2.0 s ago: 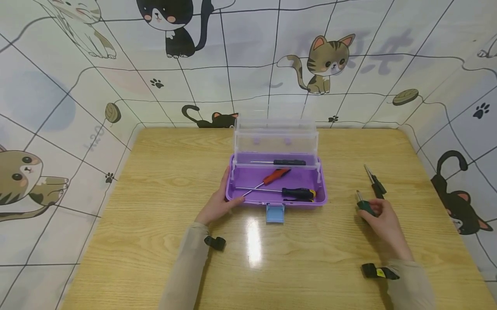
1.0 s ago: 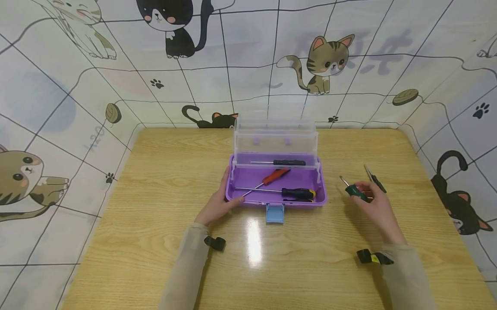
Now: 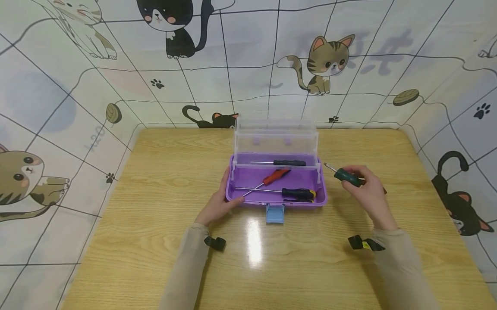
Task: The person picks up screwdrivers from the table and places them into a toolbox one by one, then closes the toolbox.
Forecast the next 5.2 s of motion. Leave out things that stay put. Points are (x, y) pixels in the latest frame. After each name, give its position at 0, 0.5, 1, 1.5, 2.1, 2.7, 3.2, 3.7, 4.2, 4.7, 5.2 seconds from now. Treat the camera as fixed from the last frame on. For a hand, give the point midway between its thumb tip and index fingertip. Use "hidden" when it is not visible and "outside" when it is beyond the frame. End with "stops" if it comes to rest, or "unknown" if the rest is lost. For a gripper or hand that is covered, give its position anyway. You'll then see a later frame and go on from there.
stubby green-handled screwdriver: (343, 175) (331, 172) (321, 167) (316, 156) (311, 144) (308, 131) (300, 126) (292, 127) stops
right hand: (346, 175) (334, 171) (324, 167) (320, 157) (315, 145) (312, 131) (304, 126) (296, 127) (293, 126) (307, 126) (316, 130)

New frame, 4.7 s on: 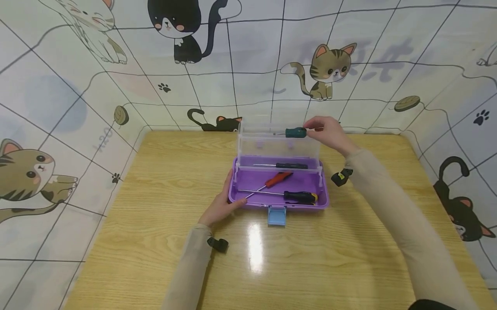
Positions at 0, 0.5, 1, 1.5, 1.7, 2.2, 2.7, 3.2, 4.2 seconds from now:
right hand: (309, 130) (318, 134) (324, 143) (331, 149) (335, 151) (346, 158) (354, 165) (360, 174) (376, 191)

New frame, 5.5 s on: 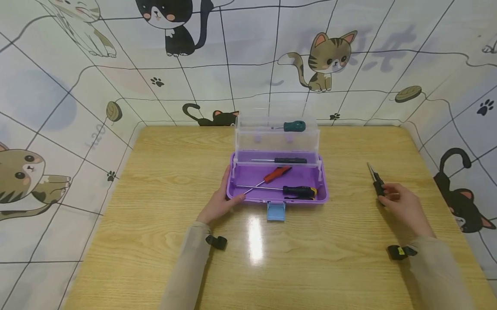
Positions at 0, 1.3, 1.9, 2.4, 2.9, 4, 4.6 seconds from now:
medium black-handled screwdriver: (377, 185) (366, 183) (360, 178) (356, 169) (344, 165) (323, 158) (304, 153)
right hand: (384, 192) (374, 190) (370, 185) (366, 177) (354, 171) (335, 164) (318, 159)

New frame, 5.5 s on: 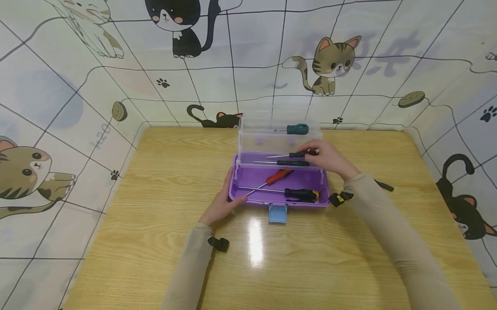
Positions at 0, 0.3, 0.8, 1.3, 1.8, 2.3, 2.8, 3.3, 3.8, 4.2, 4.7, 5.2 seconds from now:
right hand: (305, 154) (302, 153) (304, 153) (310, 153) (320, 153) (330, 155) (341, 158) (347, 162) (360, 169) (374, 174) (383, 176) (382, 184)

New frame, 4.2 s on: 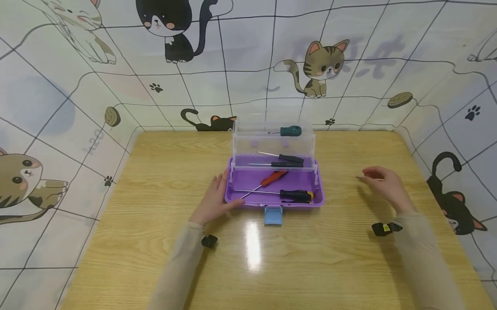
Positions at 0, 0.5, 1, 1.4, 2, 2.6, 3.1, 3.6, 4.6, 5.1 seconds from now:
small black precision screwdriver: (367, 180) (367, 180) (372, 182) (371, 184) (369, 184) (362, 177) (352, 169) (342, 160) (329, 142) (322, 137)
right hand: (366, 173) (375, 175) (374, 183) (375, 185) (371, 184) (364, 178) (355, 169) (346, 160) (334, 143) (327, 137)

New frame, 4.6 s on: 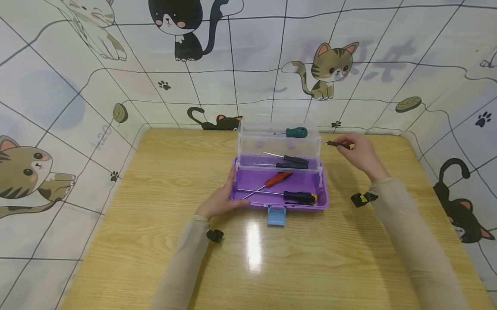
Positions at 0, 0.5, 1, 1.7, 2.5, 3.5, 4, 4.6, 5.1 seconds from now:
small black precision screwdriver: (335, 144) (329, 139) (324, 131) (315, 121) (298, 118) (294, 121) stops
right hand: (340, 145) (334, 139) (329, 131) (321, 121) (305, 117) (316, 120) (325, 127) (321, 120) (317, 114)

